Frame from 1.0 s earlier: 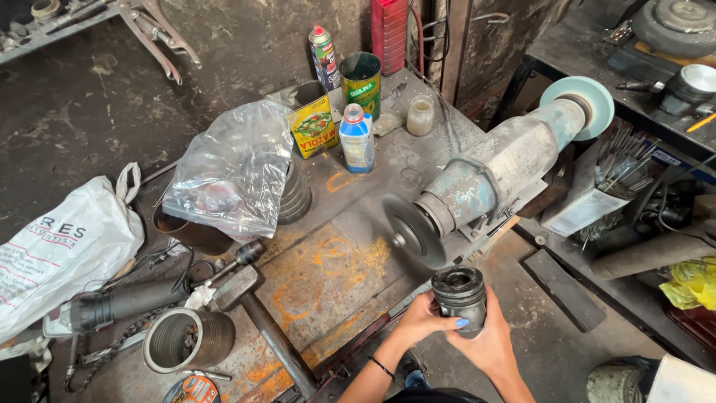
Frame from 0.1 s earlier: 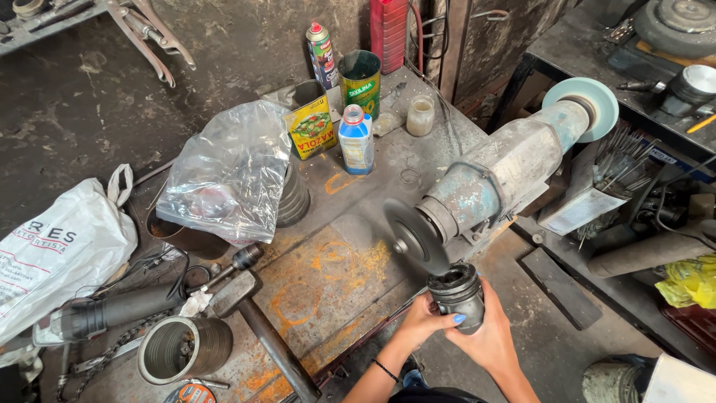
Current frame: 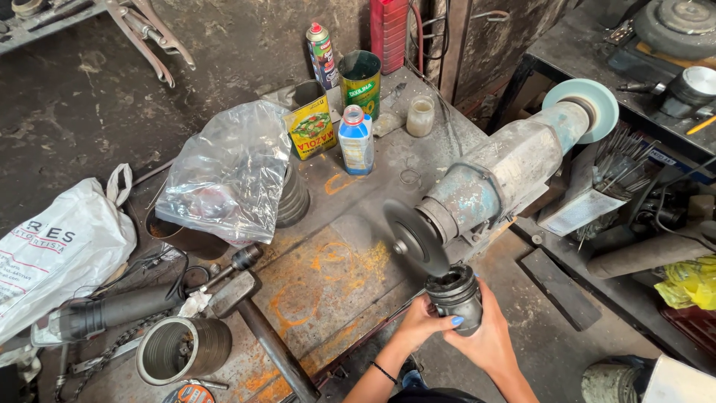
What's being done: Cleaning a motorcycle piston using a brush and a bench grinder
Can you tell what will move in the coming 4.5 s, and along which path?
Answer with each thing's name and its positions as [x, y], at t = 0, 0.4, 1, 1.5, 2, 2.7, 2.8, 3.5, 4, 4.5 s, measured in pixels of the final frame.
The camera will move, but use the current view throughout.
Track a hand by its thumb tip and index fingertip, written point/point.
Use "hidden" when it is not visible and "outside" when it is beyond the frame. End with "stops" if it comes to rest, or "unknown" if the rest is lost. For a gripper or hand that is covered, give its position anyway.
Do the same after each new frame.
dark metal motorcycle piston: [455, 298] [448, 299] [445, 305] [458, 302] [443, 307] [443, 303] [441, 303] [437, 303] [456, 303] [462, 310]
left hand: [457, 322]/[458, 295] [452, 322]/[452, 296] [451, 330]/[447, 303] [462, 327]/[460, 300] [450, 332]/[445, 304] [451, 324]/[447, 300] [450, 323]/[446, 301] [446, 321]/[440, 302] [462, 326]/[457, 302] [478, 340]/[462, 303]
right hand: [448, 328]/[470, 276] [444, 330]/[465, 278] [443, 339]/[463, 289] [450, 336]/[480, 290] [442, 342]/[460, 290] [442, 336]/[459, 286] [441, 336]/[457, 286] [439, 335]/[451, 284] [453, 338]/[475, 286] [467, 348]/[478, 288]

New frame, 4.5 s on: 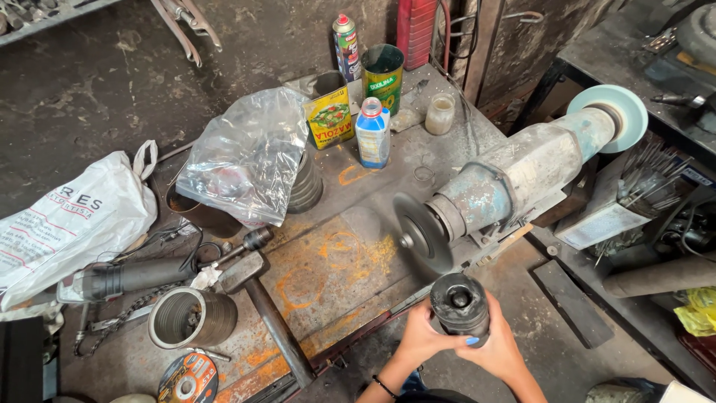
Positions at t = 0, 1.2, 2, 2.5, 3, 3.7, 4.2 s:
dark metal motorcycle piston: [460, 307] [435, 303] [440, 311] [481, 348] [464, 303] [465, 292] [459, 294]
left hand: [472, 336]/[461, 299] [449, 324]/[439, 302] [446, 341]/[441, 310] [453, 359]/[455, 329] [475, 327]/[458, 302] [467, 306]/[464, 293] [461, 310]/[458, 294]
right hand: [462, 345]/[479, 288] [441, 338]/[446, 283] [438, 350]/[451, 290] [458, 369]/[476, 336] [440, 319]/[488, 294] [448, 314]/[491, 281] [440, 318]/[486, 284]

